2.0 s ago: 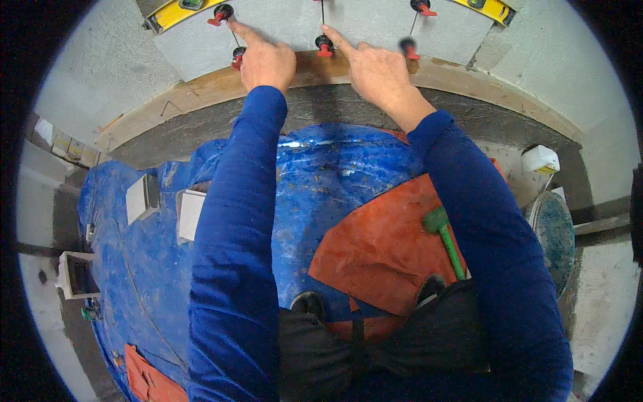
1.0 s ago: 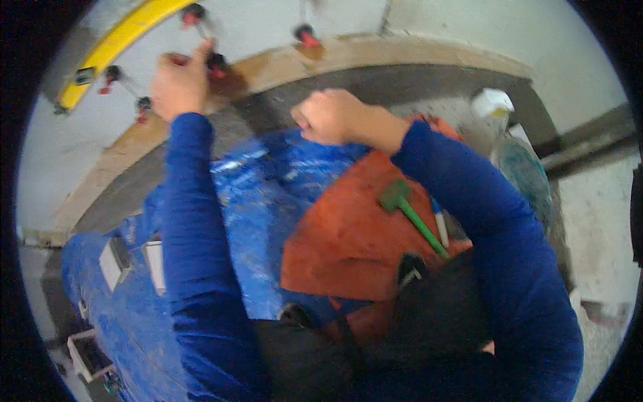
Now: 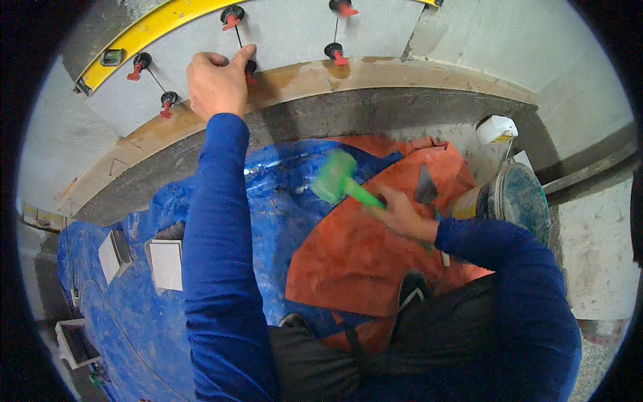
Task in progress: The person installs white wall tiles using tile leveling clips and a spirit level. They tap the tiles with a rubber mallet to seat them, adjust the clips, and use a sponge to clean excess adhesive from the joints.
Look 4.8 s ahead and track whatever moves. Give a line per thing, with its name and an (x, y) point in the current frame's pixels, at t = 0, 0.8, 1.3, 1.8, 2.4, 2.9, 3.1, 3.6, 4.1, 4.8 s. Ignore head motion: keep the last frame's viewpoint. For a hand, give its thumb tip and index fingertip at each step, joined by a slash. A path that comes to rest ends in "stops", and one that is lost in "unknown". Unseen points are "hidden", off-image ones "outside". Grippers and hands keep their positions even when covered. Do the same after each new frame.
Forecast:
green rubber mallet: (352, 188) (275, 60) (282, 59) (282, 55) (325, 91) (287, 75) (286, 78) (286, 65) (300, 60) (287, 65)
left hand: (250, 51)/(219, 66) (235, 63)/(215, 62) (230, 64)/(218, 64) (234, 65)/(214, 62) (241, 84)/(211, 79) (260, 80)/(222, 80) (259, 81)/(222, 78) (254, 85)/(220, 80) (251, 85)/(215, 80) (252, 85)/(222, 78)
right hand: (369, 208)/(373, 196) (307, 92)/(309, 84) (311, 93)/(314, 86) (305, 88)/(308, 82) (343, 112)/(344, 101) (314, 102)/(318, 96) (314, 101)/(316, 94) (307, 96)/(311, 92) (298, 98)/(305, 95) (297, 95)/(311, 99)

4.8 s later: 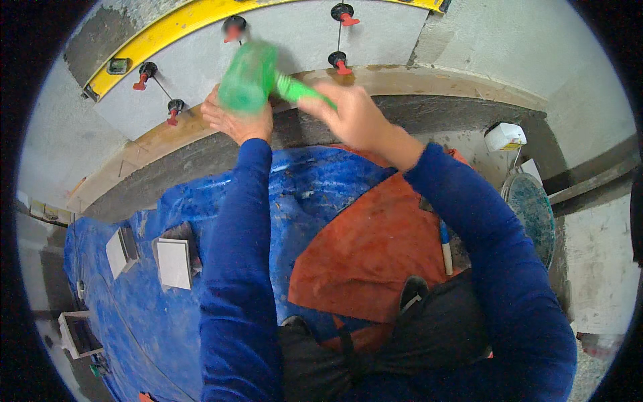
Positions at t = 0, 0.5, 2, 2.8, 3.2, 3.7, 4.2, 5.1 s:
green rubber mallet: (279, 86) (332, 135) (321, 82) (320, 89) (304, 83) (304, 89) (295, 100) (301, 89)
left hand: (258, 91)/(228, 84) (269, 82)/(224, 84) (272, 74)/(223, 87) (270, 79)/(224, 88) (272, 76)/(225, 85) (263, 89)/(187, 78) (264, 86)/(191, 78) (273, 84)/(190, 79)
right hand: (300, 105)/(315, 108) (343, 148)/(348, 162) (306, 91)/(302, 121) (305, 95)/(299, 125) (302, 92)/(296, 123) (298, 102)/(295, 119) (283, 110)/(287, 121) (287, 104)/(290, 117)

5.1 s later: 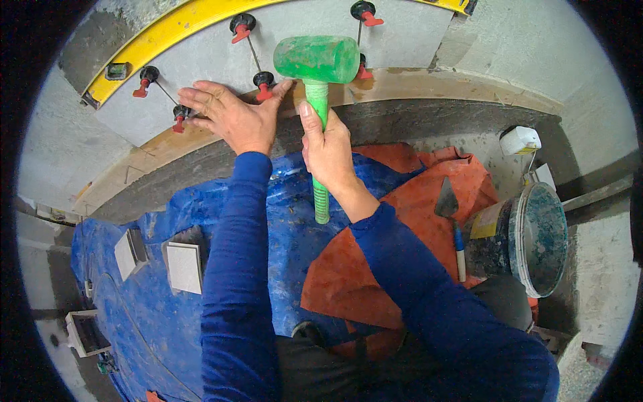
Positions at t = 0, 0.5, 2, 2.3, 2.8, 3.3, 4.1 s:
green rubber mallet: (316, 92) (315, 93) (460, 98) (484, 92) (474, 93) (453, 92) (462, 107)
left hand: (286, 86)/(197, 82) (289, 78)/(196, 83) (273, 91)/(196, 103) (277, 77)/(191, 99) (281, 75)/(192, 100) (282, 76)/(195, 98) (260, 116)/(211, 111)
right hand: (302, 108)/(305, 121) (303, 106)/(308, 121) (444, 100)/(434, 105) (480, 93)/(467, 95) (470, 95)/(459, 102) (447, 96)/(438, 104) (456, 104)/(449, 107)

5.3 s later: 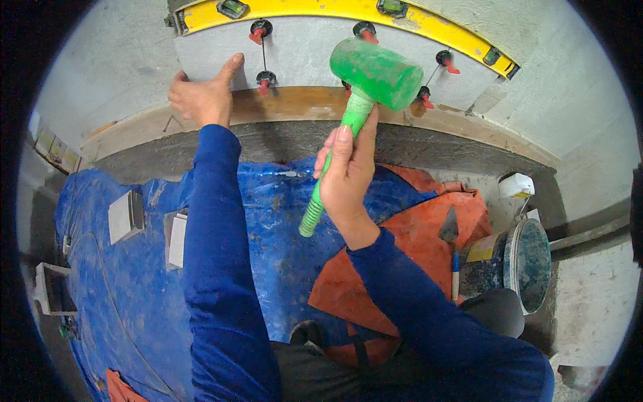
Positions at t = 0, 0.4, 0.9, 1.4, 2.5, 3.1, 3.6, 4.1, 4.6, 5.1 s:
green rubber mallet: (359, 107) (341, 100) (439, 125) (413, 106) (445, 135) (345, 106) (411, 116) (424, 122) (371, 207) (376, 217)
left hand: (240, 59)/(182, 76) (239, 60)/(180, 77) (225, 61)/(176, 80) (222, 63)/(175, 80) (220, 61)/(186, 75) (234, 61)/(177, 79) (229, 61)/(179, 80) (223, 59)/(183, 76) (199, 60)/(158, 82) (180, 61)/(158, 76)
right hand: (338, 128)/(364, 103) (327, 115)/(347, 93) (407, 133)/(424, 118) (401, 119)/(405, 103) (424, 144)/(432, 124) (327, 125)/(349, 95) (384, 131)/(399, 111) (395, 133)/(398, 119) (360, 213)/(364, 212) (377, 221)/(381, 221)

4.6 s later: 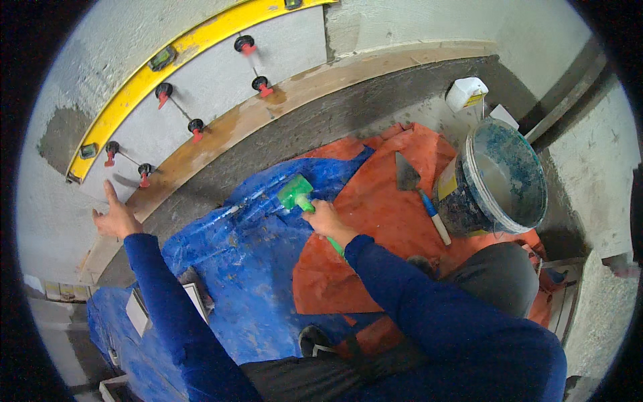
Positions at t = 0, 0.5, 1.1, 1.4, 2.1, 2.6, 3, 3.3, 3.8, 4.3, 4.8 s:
green rubber mallet: (304, 203) (320, 207) (337, 213) (337, 213) (337, 213) (337, 213) (337, 213) (337, 213) (337, 213) (328, 213) (361, 58)
yellow spirit level: (167, 61) (167, 61) (167, 61) (167, 61) (167, 61) (167, 61) (167, 61) (167, 61) (167, 61) (187, 47) (179, 36)
left hand: (107, 181)/(97, 210) (95, 192)/(93, 207) (113, 187)/(101, 198) (115, 179)/(105, 188) (111, 180)/(101, 196) (111, 181)/(99, 198) (110, 182)/(97, 198) (103, 189)/(93, 204) (90, 146)/(74, 151) (195, 54)/(201, 18) (187, 39)/(188, 7)
right hand: (303, 212)/(308, 208) (327, 208)/(334, 205) (344, 144)/(345, 138) (355, 148)/(356, 141) (310, 129)/(311, 123) (303, 136)/(303, 128) (321, 30)/(330, 21) (320, 17)/(332, 11) (313, 149)/(318, 141) (355, 231)/(348, 212) (411, 124)/(404, 87)

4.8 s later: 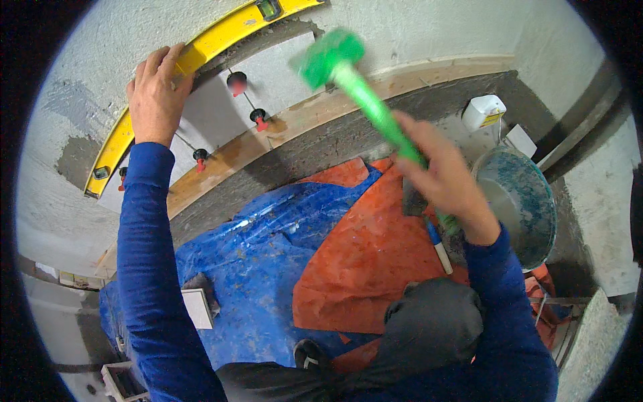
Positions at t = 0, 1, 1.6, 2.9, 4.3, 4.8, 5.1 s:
green rubber mallet: (356, 88) (352, 26) (369, 43) outside (291, 122) (286, 146) (287, 165)
yellow spirit level: (178, 68) (168, 59) (181, 74) (168, 99) stops
left hand: (185, 73)/(180, 43) (175, 62)/(168, 35) (187, 77)/(184, 47) (155, 151)/(144, 146) (153, 211)/(153, 207) (146, 209)/(147, 206) (144, 209)/(146, 204)
right hand: (404, 162)/(397, 122) (422, 65)/(397, 31) (431, 105)/(419, 63) (392, 111)/(418, 54) (331, 197)/(327, 154) (329, 203)/(318, 165) (336, 210)/(318, 178)

